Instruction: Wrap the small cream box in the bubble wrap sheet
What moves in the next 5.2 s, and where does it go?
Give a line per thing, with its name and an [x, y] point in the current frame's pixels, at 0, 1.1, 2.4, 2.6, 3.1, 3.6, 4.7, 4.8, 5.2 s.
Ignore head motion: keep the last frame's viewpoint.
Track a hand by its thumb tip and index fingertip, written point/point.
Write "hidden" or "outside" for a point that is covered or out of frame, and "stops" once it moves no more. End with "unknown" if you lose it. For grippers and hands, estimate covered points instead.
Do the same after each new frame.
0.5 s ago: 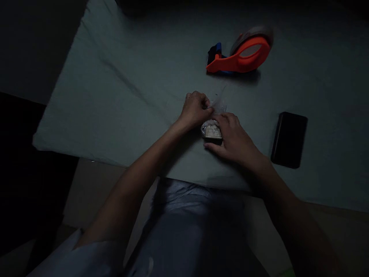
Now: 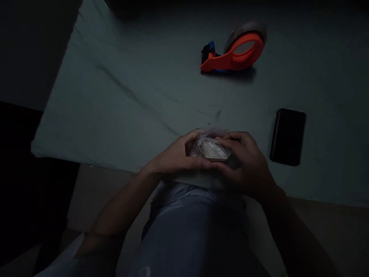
small cream box with red logo: [214, 150] [204, 162] [202, 137] [205, 137] [208, 172] hidden [209, 145] stops
clear bubble wrap sheet: [212, 146] [204, 157] [201, 137] [205, 136] [207, 169] [213, 168] [211, 130] [210, 131] [209, 127]
left hand: [215, 164]/[218, 138] [206, 153]/[207, 145] [197, 152]/[198, 113] [202, 148]/[204, 123] [211, 167]/[216, 155] [213, 187]/[221, 152] [192, 148]/[196, 141] [182, 146]/[183, 131] [189, 140]/[195, 122]
right hand: [211, 163]/[215, 142] [213, 172]/[205, 162] [232, 167]/[228, 158] [230, 164]/[228, 154] [219, 168]/[212, 162] [227, 152]/[223, 156] [229, 149]/[233, 141] [234, 150]/[245, 133] [232, 150]/[227, 128]

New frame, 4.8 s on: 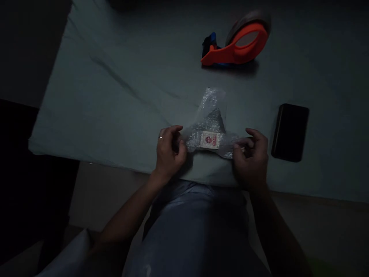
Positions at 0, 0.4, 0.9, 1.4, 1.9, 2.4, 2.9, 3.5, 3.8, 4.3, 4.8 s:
small cream box with red logo: [210, 141] [210, 141] [210, 141] [210, 141] [244, 133] [253, 138] [213, 137] [213, 136] [213, 136] [214, 138] [216, 146]
clear bubble wrap sheet: [211, 127] [210, 123] [214, 123] [211, 134] [208, 134] [204, 132] [212, 134] [215, 132] [218, 122] [222, 112] [219, 118]
left hand: [183, 142]/[184, 127] [190, 136]/[196, 117] [193, 144]/[193, 143] [204, 179]/[215, 173] [206, 180]/[217, 173] [205, 177]/[218, 169] [215, 182]/[227, 173] [198, 171]/[208, 161] [193, 156]/[199, 155] [209, 136]/[206, 142] [208, 138]/[204, 144]
right hand: [235, 146]/[248, 128] [233, 146]/[229, 123] [233, 151]/[234, 150] [230, 165]/[231, 166] [240, 144]/[248, 136] [253, 147]/[259, 141] [218, 145]/[217, 144] [223, 146]/[231, 126] [245, 145]/[240, 134] [226, 145]/[226, 147] [226, 142]/[225, 137]

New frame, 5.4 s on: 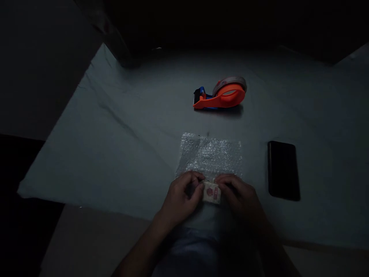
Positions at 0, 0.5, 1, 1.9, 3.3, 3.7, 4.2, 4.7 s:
small cream box with red logo: [212, 192] [209, 190] [210, 190] hidden hidden hidden hidden [205, 173]
clear bubble wrap sheet: [210, 163] [210, 164] [210, 166] [223, 170] [209, 172] [204, 169] [205, 165] [200, 159]
left hand: [201, 184]/[197, 190] [197, 181]/[194, 183] [186, 186]/[182, 187] [209, 198]/[218, 196] [200, 199]/[215, 189] [199, 192]/[214, 180] [208, 156]/[204, 157] [195, 154]/[184, 146]
right hand: [221, 184]/[218, 187] [214, 203]/[207, 195] [204, 205]/[198, 191] [217, 211]/[213, 197] [221, 211]/[214, 196] [213, 201]/[207, 184] [214, 189]/[205, 176] [208, 180]/[197, 163]

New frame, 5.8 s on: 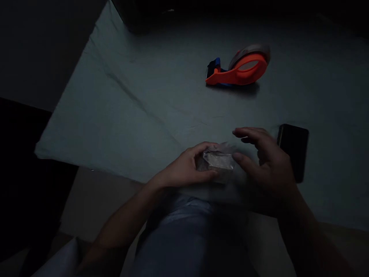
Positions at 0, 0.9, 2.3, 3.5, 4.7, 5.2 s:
small cream box with red logo: [219, 162] [214, 174] [210, 159] [210, 156] [206, 156] [206, 156]
clear bubble wrap sheet: [217, 158] [214, 172] [210, 156] [218, 144] [212, 149] [208, 142]
left hand: [220, 173]/[225, 150] [219, 165]/[217, 160] [207, 156]/[212, 146] [209, 166]/[204, 139] [186, 154]/[190, 128] [191, 129]/[200, 122]
right hand: [231, 153]/[233, 132] [230, 177]/[222, 159] [227, 159]/[217, 154] [226, 152]/[224, 147] [237, 164]/[234, 139] [230, 141]/[222, 132]

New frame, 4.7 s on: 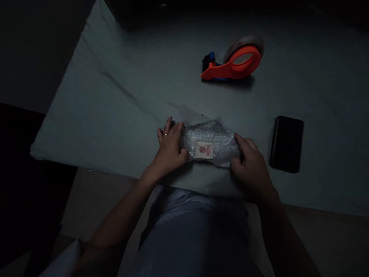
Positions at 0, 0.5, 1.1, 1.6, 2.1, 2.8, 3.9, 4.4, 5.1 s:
small cream box with red logo: [204, 150] [204, 150] [204, 150] [204, 150] [206, 150] [261, 150] [207, 149] [209, 149] [205, 148]
clear bubble wrap sheet: [210, 143] [205, 137] [207, 134] [204, 145] [205, 144] [205, 144] [208, 146] [211, 128] [208, 128]
left hand: [183, 149]/[187, 122] [188, 123]/[196, 116] [190, 125]/[191, 130] [191, 183]/[195, 181] [212, 195]/[224, 185] [212, 190]/[223, 183] [198, 177]/[204, 169] [200, 143]/[199, 145] [187, 147]/[181, 148]
right hand: [234, 157]/[231, 133] [226, 134]/[219, 125] [232, 140]/[225, 139] [225, 181]/[226, 182] [211, 158]/[209, 154] [256, 162]/[266, 158] [218, 180]/[221, 163] [225, 147]/[225, 151] [210, 160]/[201, 151]

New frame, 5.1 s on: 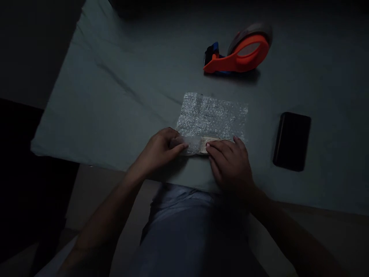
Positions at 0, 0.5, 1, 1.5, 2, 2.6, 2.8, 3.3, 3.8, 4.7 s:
small cream box with red logo: [209, 145] [211, 145] [212, 159] [212, 162] [213, 159] [216, 161] [215, 161] hidden hidden hidden
clear bubble wrap sheet: [212, 125] [210, 126] [216, 135] [225, 138] [225, 137] [225, 140] [225, 139] [216, 135] [215, 139] [214, 137]
left hand: [190, 144]/[184, 145] [188, 139]/[178, 145] [186, 154]/[183, 141] [208, 150]/[211, 138] [207, 163]/[214, 159] [211, 172]/[220, 168] [212, 173]/[221, 167] [215, 174]/[223, 171] [211, 173]/[216, 171] [214, 145]/[221, 140]
right hand: [214, 157]/[205, 148] [209, 159]/[201, 147] [217, 168]/[205, 160] [219, 169]/[208, 163] [217, 168]/[209, 158] [244, 172]/[255, 158] [235, 166]/[246, 152] [222, 165]/[236, 142] [237, 171]/[237, 156] [220, 173]/[211, 161]

